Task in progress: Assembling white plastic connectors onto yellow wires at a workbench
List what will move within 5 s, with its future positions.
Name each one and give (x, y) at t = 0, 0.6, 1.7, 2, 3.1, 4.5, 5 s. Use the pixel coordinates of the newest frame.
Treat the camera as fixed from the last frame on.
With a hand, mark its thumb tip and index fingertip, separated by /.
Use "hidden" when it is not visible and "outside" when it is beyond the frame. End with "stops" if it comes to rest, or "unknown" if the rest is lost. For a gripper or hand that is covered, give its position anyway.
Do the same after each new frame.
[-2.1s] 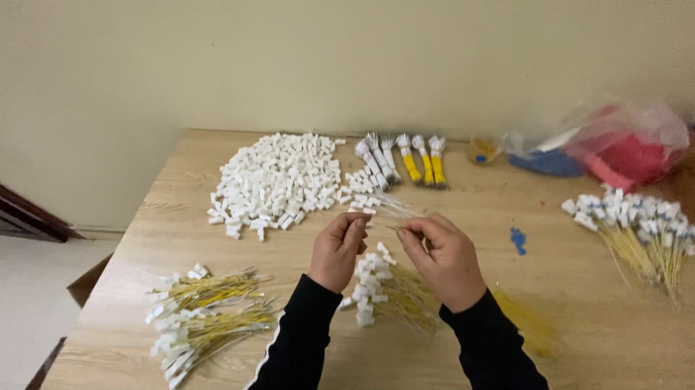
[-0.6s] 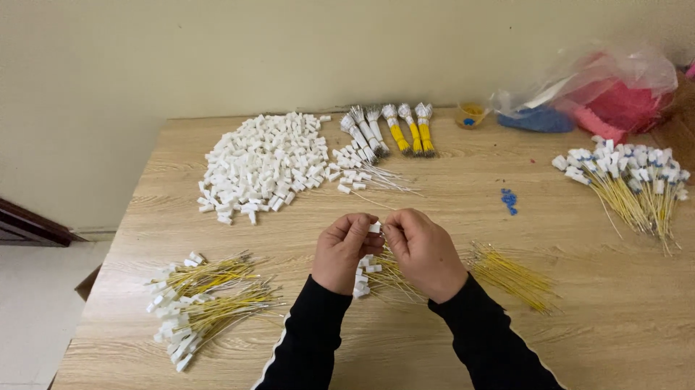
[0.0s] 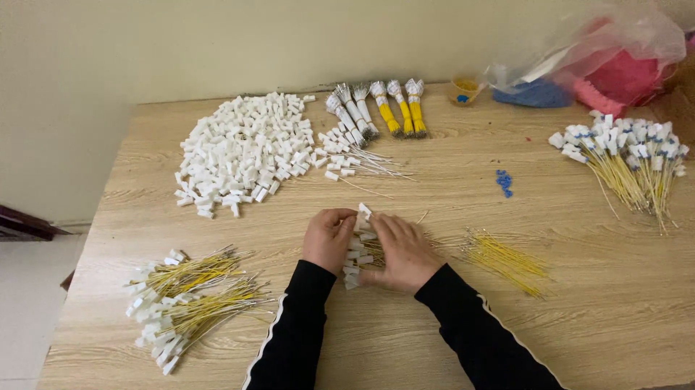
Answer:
bundle of yellow wires: (506, 261) (506, 261) (519, 212) (506, 219) (482, 215) (387, 182) (382, 215)
white connector with white lead: (365, 210) (354, 241) (354, 241) hidden hidden hidden hidden
white connector with white lead: (331, 175) (331, 175) (331, 175) (331, 175) (331, 175) (325, 182) (360, 212)
left hand: (353, 216)/(354, 213) (329, 224)/(332, 214) (347, 231)/(351, 223) (352, 233)/(355, 225) (356, 232)/(361, 223) (335, 184)/(335, 176) (361, 216)/(361, 211)
right hand: (365, 281)/(370, 219) (369, 297)/(372, 241) (518, 217)/(522, 219) (493, 231)/(505, 217) (477, 200)/(474, 201) (375, 189)/(378, 194) (372, 216)/(377, 221)

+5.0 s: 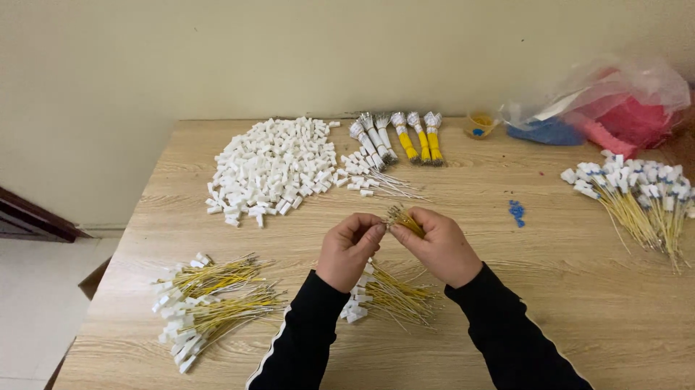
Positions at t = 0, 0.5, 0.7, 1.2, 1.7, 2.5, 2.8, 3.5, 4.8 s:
bundle of yellow wires: (407, 222) (408, 220) (409, 220) (405, 221) (404, 222) (399, 221) (393, 222) (430, 194) (415, 226)
white connector with white lead: (381, 225) (383, 227) (377, 224) (370, 226) (368, 229) (374, 230) (376, 229) (356, 238) hidden
left hand: (382, 228)/(382, 225) (380, 226)/(381, 227) (373, 222)/(375, 221) (358, 215)/(368, 219) (357, 216)/(368, 222) (364, 215)/(372, 224) (368, 218)/(373, 225) (340, 192)/(339, 182) (378, 231)/(381, 230)
right hand: (393, 228)/(398, 234) (394, 225)/(397, 228) (396, 222)/(398, 226) (392, 229)/(397, 231) (389, 230)/(396, 231) (391, 228)/(396, 231) (386, 227)/(392, 230) (425, 193)/(425, 207) (404, 227)/(405, 241)

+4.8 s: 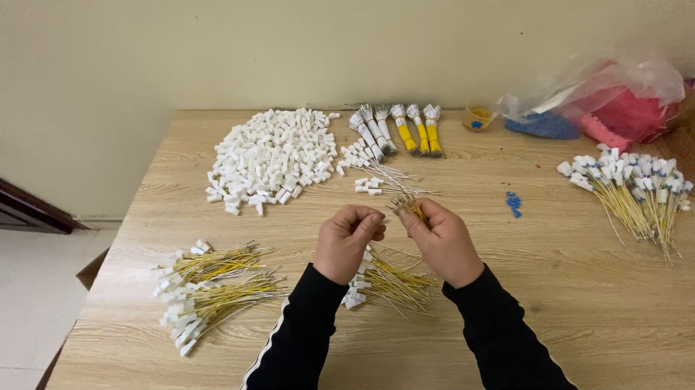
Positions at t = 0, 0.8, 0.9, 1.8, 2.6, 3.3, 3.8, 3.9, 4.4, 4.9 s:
bundle of yellow wires: (413, 210) (417, 216) (418, 215) (414, 221) (405, 222) (428, 188) (428, 191) (429, 190) (417, 201) (417, 211)
white connector with white lead: (381, 218) (377, 215) (376, 216) (380, 224) (379, 229) (358, 232) hidden hidden hidden hidden
white connector with white lead: (361, 188) (361, 188) (361, 188) (361, 188) (361, 188) (361, 188) (368, 189) (370, 190) (380, 201) (386, 219)
left hand: (377, 217)/(380, 216) (372, 216)/(370, 204) (371, 218)/(367, 206) (375, 222)/(376, 209) (373, 227)/(374, 221) (367, 219)/(366, 211) (377, 202)/(377, 189) (376, 200)/(376, 192) (383, 204)/(383, 196) (387, 219)/(388, 218)
right hand: (403, 212)/(403, 225) (398, 217)/(397, 219) (400, 216)/(401, 217) (400, 227)/(405, 227) (391, 227)/(395, 231) (420, 193)/(412, 203) (419, 191)/(423, 204) (420, 194)/(422, 202) (402, 206)/(405, 210) (404, 215)/(404, 223)

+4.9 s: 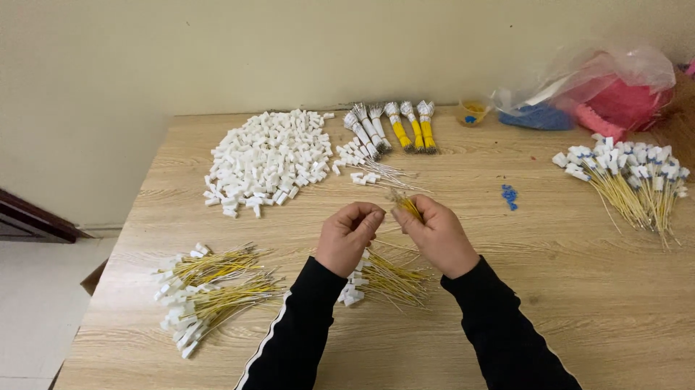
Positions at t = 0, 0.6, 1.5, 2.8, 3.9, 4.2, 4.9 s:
bundle of yellow wires: (408, 206) (404, 212) (404, 211) (432, 171) (397, 201) (404, 211) (402, 213)
white connector with white lead: (379, 214) (376, 218) (373, 217) (351, 230) hidden hidden hidden
white connector with white lead: hidden hidden hidden hidden (369, 204) (377, 216) (375, 219)
left hand: (380, 214)/(381, 214) (368, 214)/(371, 209) (364, 211)/(370, 208) (355, 211)/(355, 207) (369, 206)/(371, 200) (375, 216)/(377, 216) (373, 220)/(375, 218)
right hand: (396, 210)/(397, 217) (394, 218)/(394, 221) (393, 219)/(394, 223) (425, 175)/(419, 181) (389, 207)/(388, 208) (393, 215)/(393, 218) (384, 219)/(387, 217)

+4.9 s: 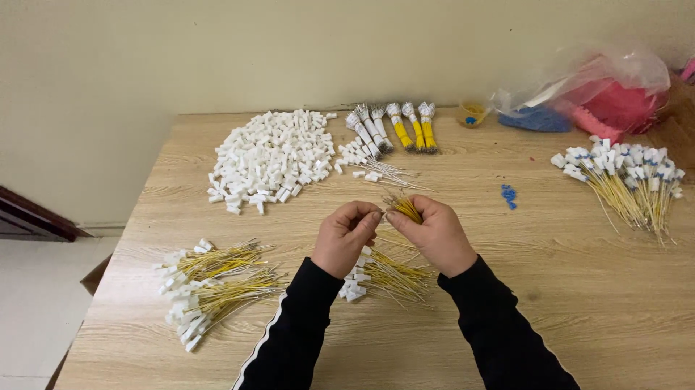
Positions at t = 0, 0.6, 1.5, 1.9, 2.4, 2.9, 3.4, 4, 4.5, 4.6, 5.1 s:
bundle of yellow wires: (406, 208) (405, 208) (406, 209) (405, 207) (406, 207) (408, 210) (409, 220) (404, 213) (425, 174) (436, 159) (414, 175)
white connector with white lead: (379, 214) (375, 214) (378, 215) (376, 214) (379, 217) (377, 219) (383, 222) (385, 216) (354, 220) (354, 220) hidden
left hand: (377, 215)/(379, 214) (368, 215)/(371, 204) (372, 215)/(375, 205) (369, 215)/(372, 206) (373, 217)/(374, 207) (370, 218)/(372, 209) (376, 221)/(377, 212) (377, 216)/(377, 209) (358, 203)/(356, 195) (357, 209)/(360, 203) (373, 184)/(369, 173)
right hand: (388, 214)/(391, 213) (393, 217)/(393, 218) (394, 216)/(395, 220) (394, 215)/(393, 215) (396, 217)/(397, 220) (396, 223)/(399, 229) (395, 226)/(396, 224) (396, 218)/(398, 222) (418, 177)/(411, 187) (429, 159)/(429, 184) (407, 182)/(413, 192)

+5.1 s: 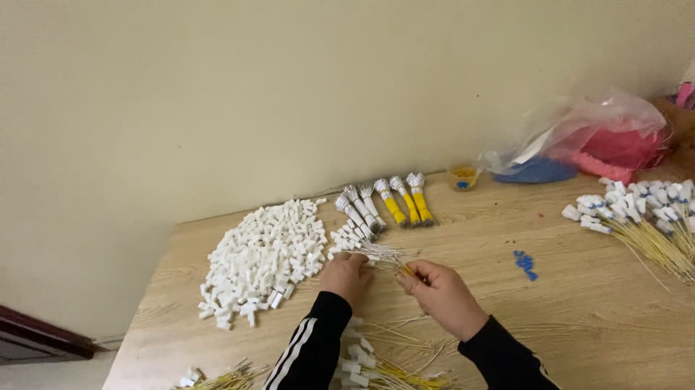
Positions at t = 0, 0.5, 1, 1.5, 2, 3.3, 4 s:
bundle of yellow wires: (406, 269) (405, 282) (397, 299) (396, 312) (395, 315) (391, 311) (436, 262)
white connector with white lead: (361, 263) (364, 276) (371, 299) (378, 306) (368, 303) (379, 311) (359, 321)
left hand: (372, 272)/(366, 260) (365, 280)/(368, 270) (365, 303)/(368, 300) (375, 313)/(376, 308) (364, 316)/(361, 300) (370, 313)/(370, 308) (369, 290)/(369, 283)
right hand: (399, 278)/(408, 288) (399, 287)/(399, 288) (389, 304)/(387, 306) (382, 320)/(385, 315) (385, 325)/(386, 319) (387, 319)/(388, 314) (426, 270)/(422, 263)

